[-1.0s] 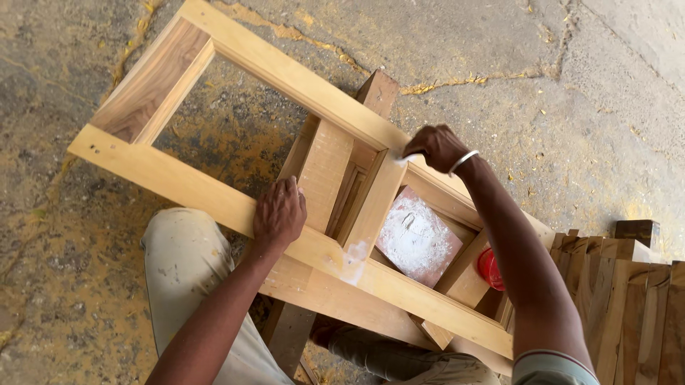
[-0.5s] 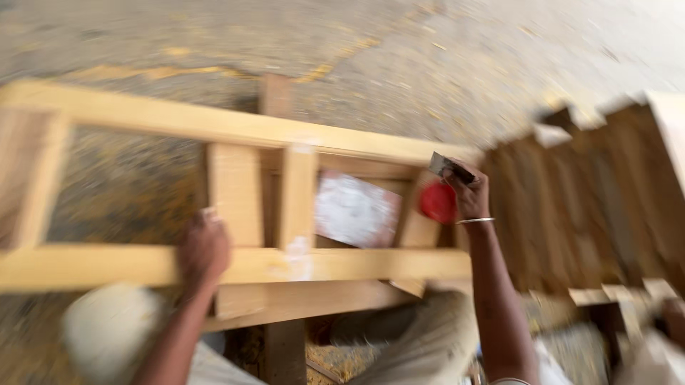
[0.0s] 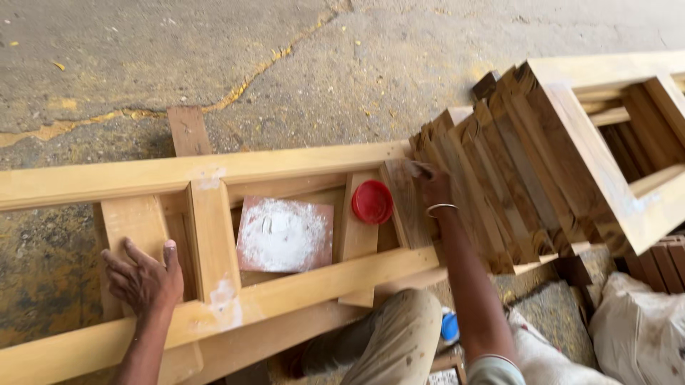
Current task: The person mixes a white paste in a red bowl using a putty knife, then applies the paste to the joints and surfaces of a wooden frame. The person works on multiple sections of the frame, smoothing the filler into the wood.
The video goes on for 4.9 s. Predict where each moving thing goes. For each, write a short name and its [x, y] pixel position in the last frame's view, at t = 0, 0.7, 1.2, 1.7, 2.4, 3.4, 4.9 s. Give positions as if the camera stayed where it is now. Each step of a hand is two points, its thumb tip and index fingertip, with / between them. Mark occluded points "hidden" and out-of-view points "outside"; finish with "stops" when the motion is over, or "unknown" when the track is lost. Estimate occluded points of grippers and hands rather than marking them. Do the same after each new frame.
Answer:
metal putty knife: [418, 169] [407, 149] [401, 151] [408, 171] [404, 169] [372, 161] [361, 161]
left hand: [169, 247]/[118, 241] [186, 265]/[131, 243] [156, 238]/[110, 251] [134, 240]/[99, 261] [138, 238]/[106, 261] [133, 238]/[107, 261] [135, 233]/[112, 254]
right hand: [417, 172]/[417, 164] [407, 148]/[413, 148] [405, 147]/[398, 145] [417, 171]/[405, 169] [419, 164]/[406, 161] [372, 165]/[367, 162] [360, 156]/[363, 167]

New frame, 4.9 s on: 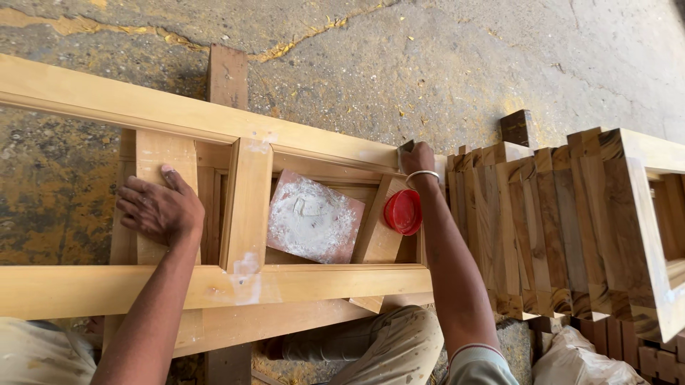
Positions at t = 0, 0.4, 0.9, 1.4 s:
metal putty knife: [406, 153] [314, 137] [479, 323] [401, 249]
left hand: [167, 166]/[134, 183] [170, 167]/[133, 182] [168, 179]/[148, 181] [284, 308]/[276, 299]
right hand: [406, 147]/[406, 159] [314, 138]/[316, 147] [496, 325]/[489, 316] [407, 246]/[410, 248]

